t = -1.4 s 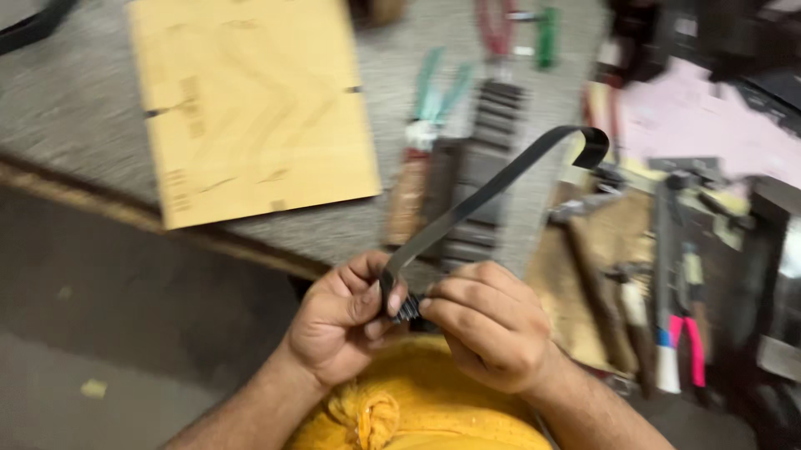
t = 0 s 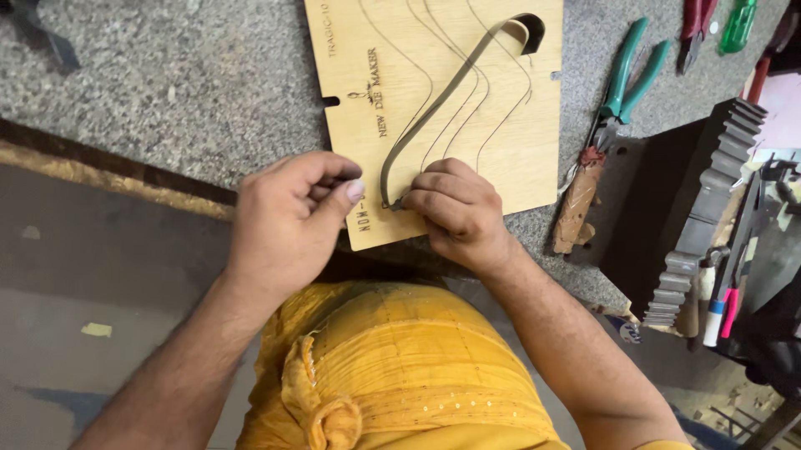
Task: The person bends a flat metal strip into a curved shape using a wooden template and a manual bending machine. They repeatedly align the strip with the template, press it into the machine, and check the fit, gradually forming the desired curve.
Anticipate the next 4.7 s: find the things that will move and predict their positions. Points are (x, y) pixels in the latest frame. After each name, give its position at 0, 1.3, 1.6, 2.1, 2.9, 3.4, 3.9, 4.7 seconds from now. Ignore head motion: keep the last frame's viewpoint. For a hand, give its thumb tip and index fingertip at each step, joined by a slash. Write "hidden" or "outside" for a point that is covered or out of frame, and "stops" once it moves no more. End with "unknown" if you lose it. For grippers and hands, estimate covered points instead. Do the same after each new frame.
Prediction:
curved dark steel strip: (448, 90) (459, 88) (470, 71) (524, 95) (503, 91) (420, 82) (427, 82) (429, 86)
left hand: (356, 183)/(352, 171) (395, 196)/(382, 169) (417, 213)/(392, 168) (434, 202)/(432, 201) (428, 202)/(413, 217) (367, 149)/(356, 127) (366, 179)/(382, 161) (379, 182)/(380, 158)
right hand: (421, 203)/(405, 196) (433, 130)/(442, 143) (433, 122)/(441, 141) (468, 162)/(473, 153) (444, 201)/(454, 172) (425, 219)/(405, 209) (425, 209)/(409, 202) (424, 222)/(409, 197)

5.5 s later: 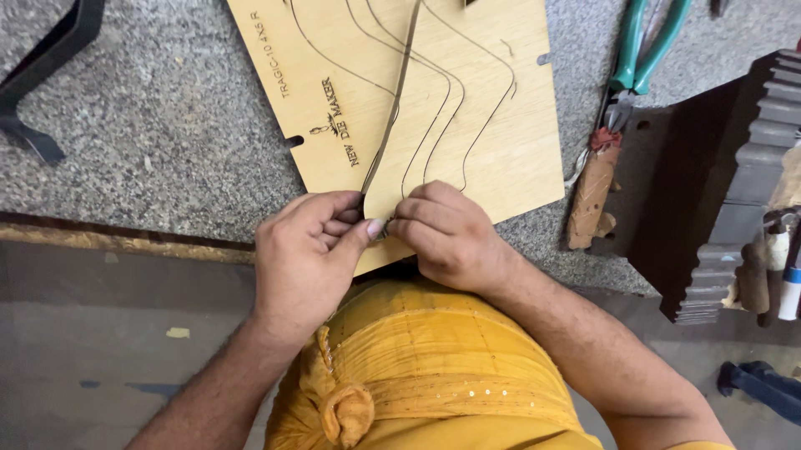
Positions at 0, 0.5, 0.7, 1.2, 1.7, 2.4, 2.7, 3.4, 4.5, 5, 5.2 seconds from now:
curved dark steel strip: (400, 87) (604, 155) (665, 195) (766, 199) (765, 205) (772, 211) (759, 209) (767, 210) (443, 124) (430, 134) (397, 110)
large wooden-handled hammer: (755, 278) (755, 278) (755, 278) (755, 278) (795, 243) outside outside outside (673, 339) stops
left hand: (369, 224)/(359, 200) (467, 254)/(477, 236) (533, 266)/(541, 248) (662, 203)/(664, 200) (667, 196)/(662, 192) (676, 202)/(670, 196) (678, 200)/(676, 195) (672, 199)/(673, 194) (371, 207)/(381, 203) (337, 219)/(336, 201) (348, 219)/(348, 203)
right hand: (414, 240)/(393, 222) (502, 268)/(500, 271) (574, 299)/(597, 302) (721, 258)/(762, 246) (710, 258)/(733, 253) (765, 383)/outside (743, 330)/outside (751, 327)/outside (480, 268)/(492, 228) (418, 234)/(395, 224) (420, 236)/(397, 226)

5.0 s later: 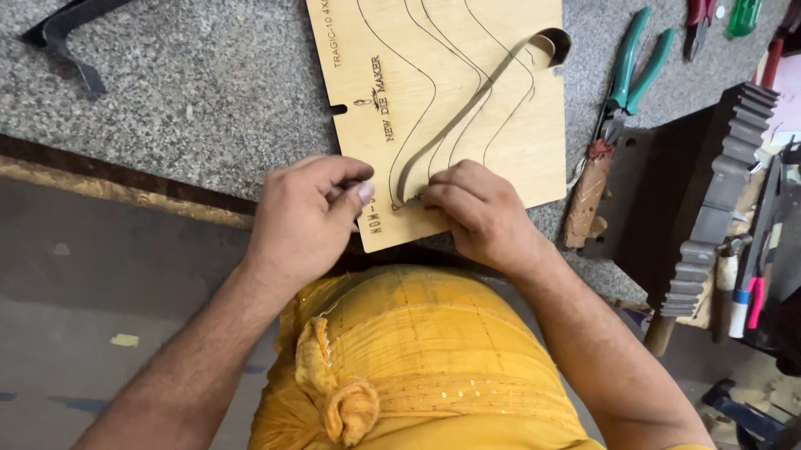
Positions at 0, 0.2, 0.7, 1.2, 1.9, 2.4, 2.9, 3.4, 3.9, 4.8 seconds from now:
curved dark steel strip: (463, 112) (435, 88) (435, 82) (434, 82) (430, 71) (431, 65) (601, 100) outside outside outside
left hand: (368, 183)/(368, 167) (378, 185)/(378, 171) (394, 182)/(391, 163) (391, 183)/(389, 162) (400, 165)/(396, 144) (398, 166)/(393, 141) (497, 206)/(500, 186) (800, 248)/(792, 234) outside outside
right hand: (439, 209)/(423, 194) (440, 211)/(424, 196) (432, 207)/(421, 192) (437, 212)/(419, 192) (437, 220)/(417, 197) (436, 213)/(419, 193) (520, 248)/(523, 236) outside (734, 432)/outside (724, 444)/outside

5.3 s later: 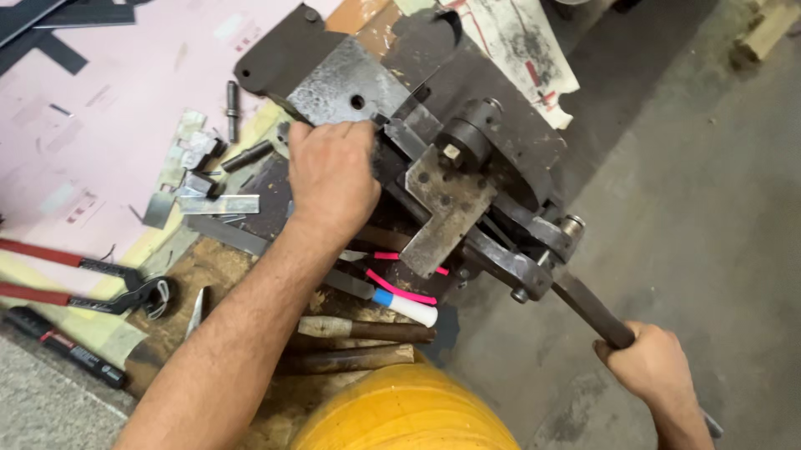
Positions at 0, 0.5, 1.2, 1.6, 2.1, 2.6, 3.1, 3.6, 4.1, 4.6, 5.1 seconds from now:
curved dark steel strip: (417, 98) (398, 104) (269, 384) outside outside outside outside outside outside outside outside
bending machine's long steel lever: (628, 342) (623, 335) outside hidden hidden hidden hidden hidden hidden hidden hidden
left hand: (359, 170)/(367, 150) (344, 180)/(354, 163) outside outside outside outside outside outside outside outside outside
right hand: (603, 351)/(616, 349) (594, 344)/(608, 335) outside outside outside outside outside outside outside outside outside

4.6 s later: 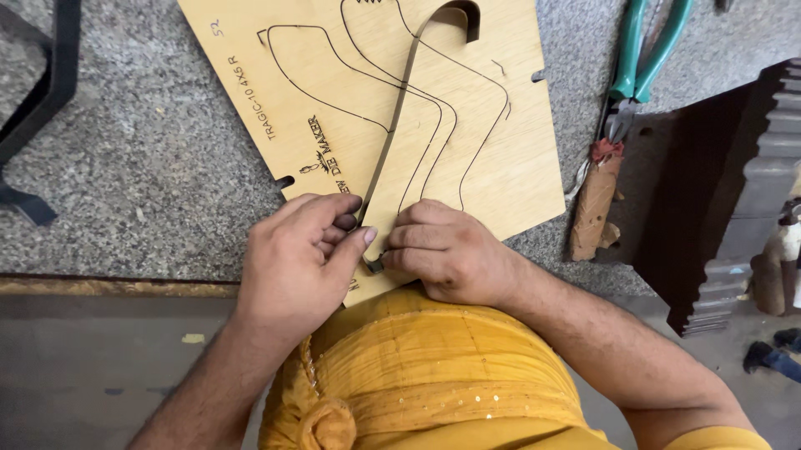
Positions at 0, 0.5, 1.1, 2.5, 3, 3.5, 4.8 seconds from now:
curved dark steel strip: (396, 119) (453, 112) (526, 125) (402, 122) (399, 120) (402, 111) (414, 101)
left hand: (364, 231)/(352, 199) (404, 233)/(410, 210) (440, 261)/(447, 233) (356, 227)/(351, 198) (358, 232)/(354, 208) (361, 218)/(358, 189) (377, 187)/(382, 150)
right hand: (412, 271)/(390, 262) (450, 263)/(445, 215) (509, 149)/(472, 197) (418, 254)/(384, 239) (416, 261)/(388, 246) (414, 258)/(388, 246) (411, 263)/(392, 252)

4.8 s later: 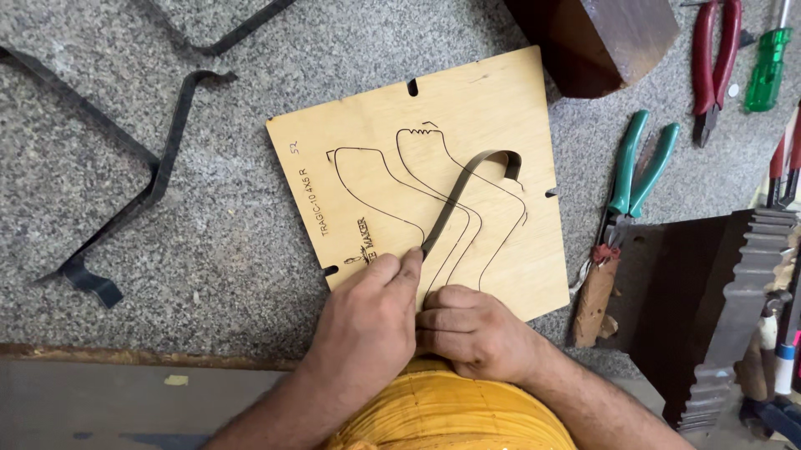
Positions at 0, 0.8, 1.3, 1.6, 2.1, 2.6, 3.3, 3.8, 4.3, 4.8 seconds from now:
curved dark steel strip: (448, 210) (721, 281) outside outside outside outside outside outside outside outside
left hand: (413, 286)/(418, 252) (653, 341)/(675, 311) outside outside outside outside outside outside outside outside
right hand: (436, 353)/(420, 343) (754, 411)/(795, 413) outside outside outside outside outside outside outside outside

